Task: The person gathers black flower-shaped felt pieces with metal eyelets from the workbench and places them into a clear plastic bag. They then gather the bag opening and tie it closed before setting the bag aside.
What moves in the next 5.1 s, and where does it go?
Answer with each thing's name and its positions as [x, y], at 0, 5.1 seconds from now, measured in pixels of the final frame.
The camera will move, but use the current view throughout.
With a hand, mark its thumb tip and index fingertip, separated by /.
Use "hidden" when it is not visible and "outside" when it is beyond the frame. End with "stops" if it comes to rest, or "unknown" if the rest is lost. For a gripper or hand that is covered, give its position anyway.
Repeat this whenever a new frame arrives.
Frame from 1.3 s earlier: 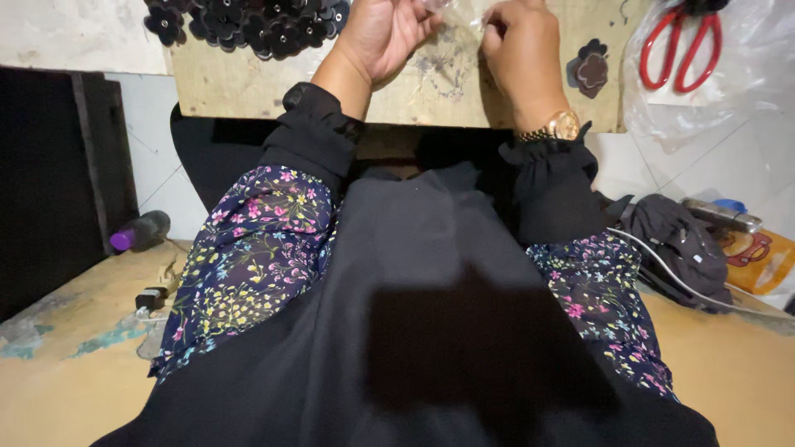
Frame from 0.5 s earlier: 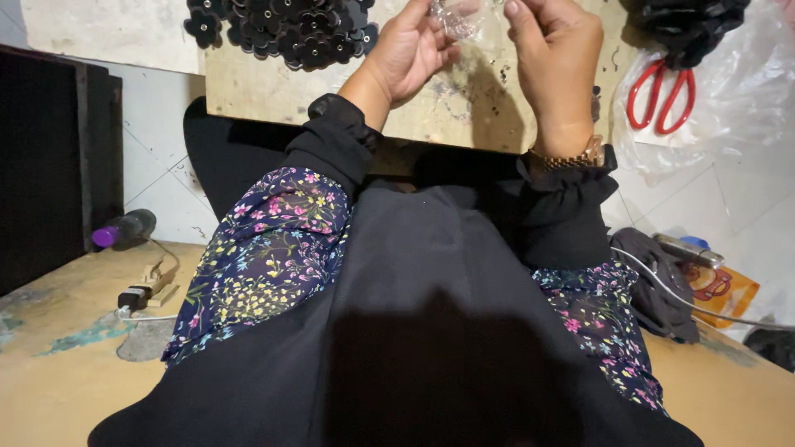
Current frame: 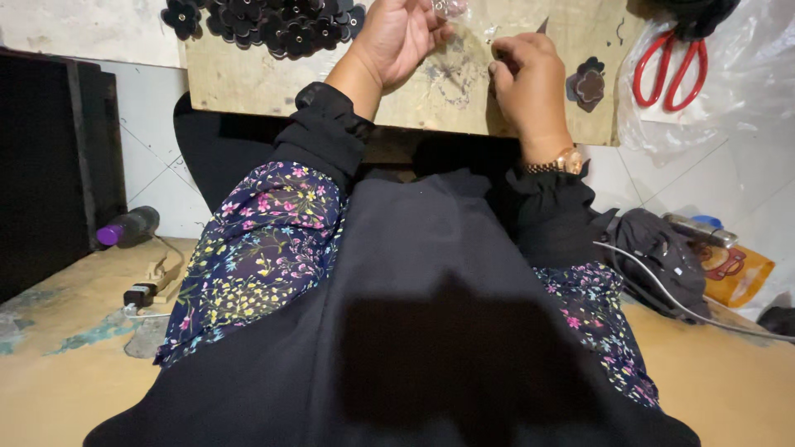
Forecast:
left hand: outside [485, 84]/[481, 27]

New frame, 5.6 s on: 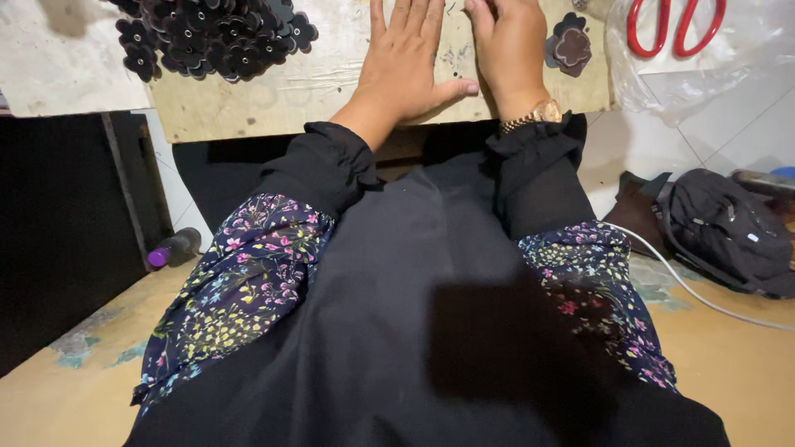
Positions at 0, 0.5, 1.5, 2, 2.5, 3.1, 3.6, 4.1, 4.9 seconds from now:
red-handled scissors: [676, 21] [676, 21] [676, 21] [676, 21] [676, 21] [624, 2] outside outside outside
clear plastic carrier bag: [708, 60] [708, 60] [708, 60] [708, 60] [708, 60] [708, 60] [708, 60] [660, 7] [666, 1]
pile of black felt flowers with eyelets: [214, 32] [214, 32] [214, 32] [216, 10] outside outside outside outside outside
left hand: [475, 87]/outside [438, 45]/outside [187, 51]/[115, 19] outside outside outside outside stops
right hand: [471, 1]/outside [518, 4]/[518, 12] [388, 69]/[382, 21] [367, 74]/[357, 43] [559, 134]/[560, 125] [640, 26]/[663, 22] [636, 6]/[651, 0] outside outside

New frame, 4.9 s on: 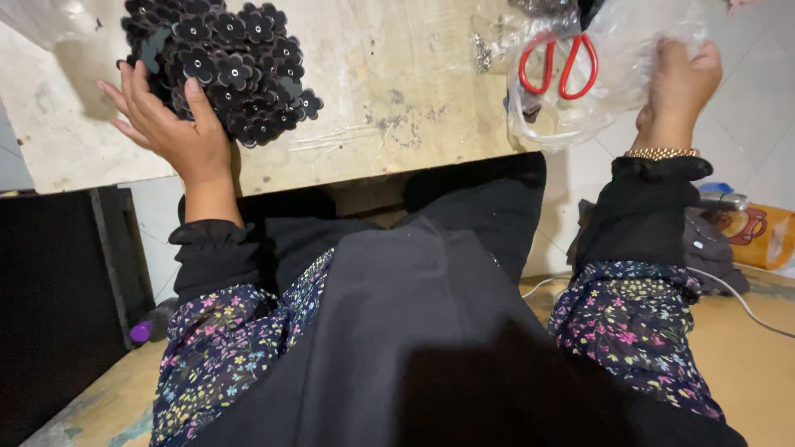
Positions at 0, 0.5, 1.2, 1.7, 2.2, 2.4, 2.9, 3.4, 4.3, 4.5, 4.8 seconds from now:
clear plastic carrier bag: [621, 68] [653, 46] [612, 56] [621, 68] [630, 83] [679, 80] [667, 115] [549, 109] [264, 238] [177, 298] [25, 355]
pile of black felt flowers with eyelets: [224, 67] [224, 67] [224, 67] [224, 67] [224, 67] [224, 67] [224, 67] [224, 67] [224, 67] [224, 67] [243, 59]
left hand: [191, 83]/[138, 65] [189, 87]/[136, 69] [198, 90]/[139, 67] [197, 86]/[138, 65] [200, 89]/[138, 64] [200, 87]/[140, 63] [201, 86]/[142, 62] [303, 146]/[251, 102] [197, 290]/[213, 279] [78, 404]/[115, 388] outside
right hand: [669, 39]/[678, 41] outside [736, 37]/[750, 28] unknown

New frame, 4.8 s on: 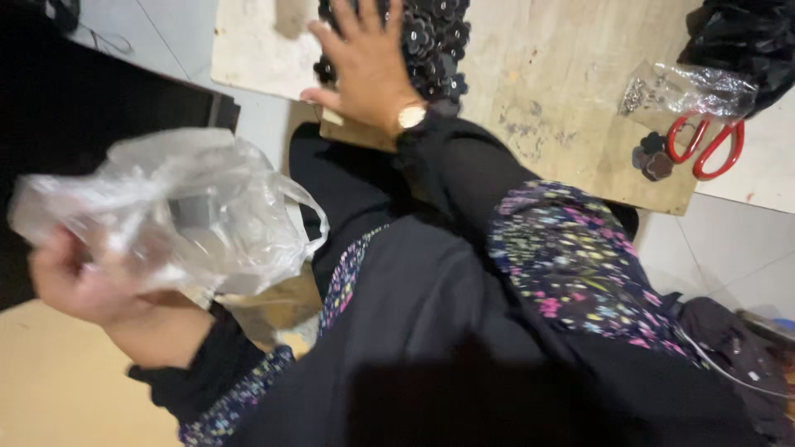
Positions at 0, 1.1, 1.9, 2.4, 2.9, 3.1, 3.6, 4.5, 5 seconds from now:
clear plastic carrier bag: [193, 214] [291, 93] [365, 6] [406, 7] [406, 11] [398, 5] [411, 10] [410, 7] [412, 15]
pile of black felt flowers with eyelets: [416, 43] [533, 58] [524, 84] stops
left hand: [67, 219]/[86, 187] [164, 57]/[175, 26] [383, 157]/[378, 129] [401, 97]/[391, 84] [418, 117]/[396, 87] [398, 109]/[390, 87] [396, 109]/[392, 90] stops
right hand: [313, 91]/[318, 28] [452, 68]/[457, 42] [418, 47]/[413, 10] [423, 103]/[439, 59] [419, 107]/[439, 59] [428, 102]/[440, 61] stops

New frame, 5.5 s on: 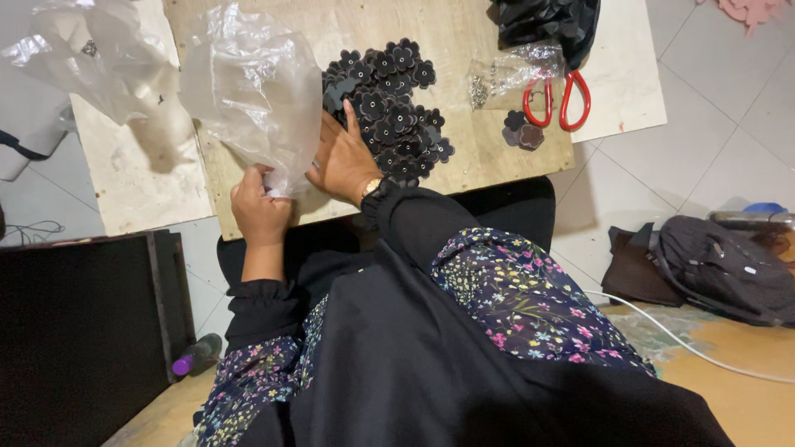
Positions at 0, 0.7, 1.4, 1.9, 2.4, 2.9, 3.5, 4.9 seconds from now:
clear plastic carrier bag: [252, 94] [252, 95] [253, 93] [252, 94] [252, 93] [251, 95] [253, 97] [204, 147]
left hand: [280, 182]/[271, 172] [283, 180]/[273, 173] [280, 182]/[272, 172] [282, 181]/[272, 173] [281, 182]/[272, 172] [281, 182]/[272, 172] [284, 179]/[273, 174] [248, 216]/[218, 192]
right hand: [307, 167]/[295, 127] [309, 167]/[297, 124] [307, 167]/[296, 127] [306, 166]/[295, 128] [306, 166]/[296, 126] [305, 167]/[293, 129] [308, 167]/[296, 127] [297, 186]/[289, 176]

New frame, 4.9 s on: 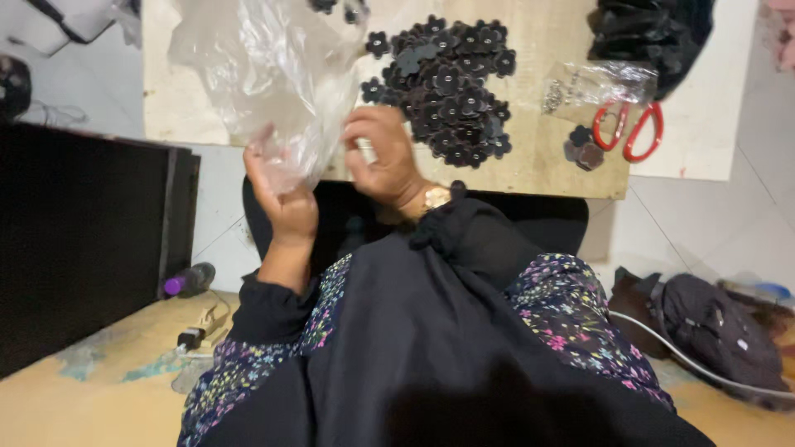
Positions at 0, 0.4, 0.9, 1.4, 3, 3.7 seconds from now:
clear plastic carrier bag: [273, 81] [330, 147] [273, 151] [324, 172] [250, 121] [255, 107]
pile of black felt flowers with eyelets: [447, 89] [447, 89] [447, 89] [447, 89] [464, 56] [439, 82]
left hand: [297, 162]/[273, 130] [312, 243]/[320, 204] [181, 203]/[174, 190] [258, 258]/[271, 224] [197, 204]/[154, 193] [246, 190]/[256, 158]
right hand: [352, 146]/[349, 134] [325, 134]/[363, 69] [323, 151]/[334, 108] [317, 178]/[331, 126] [305, 28]/outside [390, 115]/[429, 33]

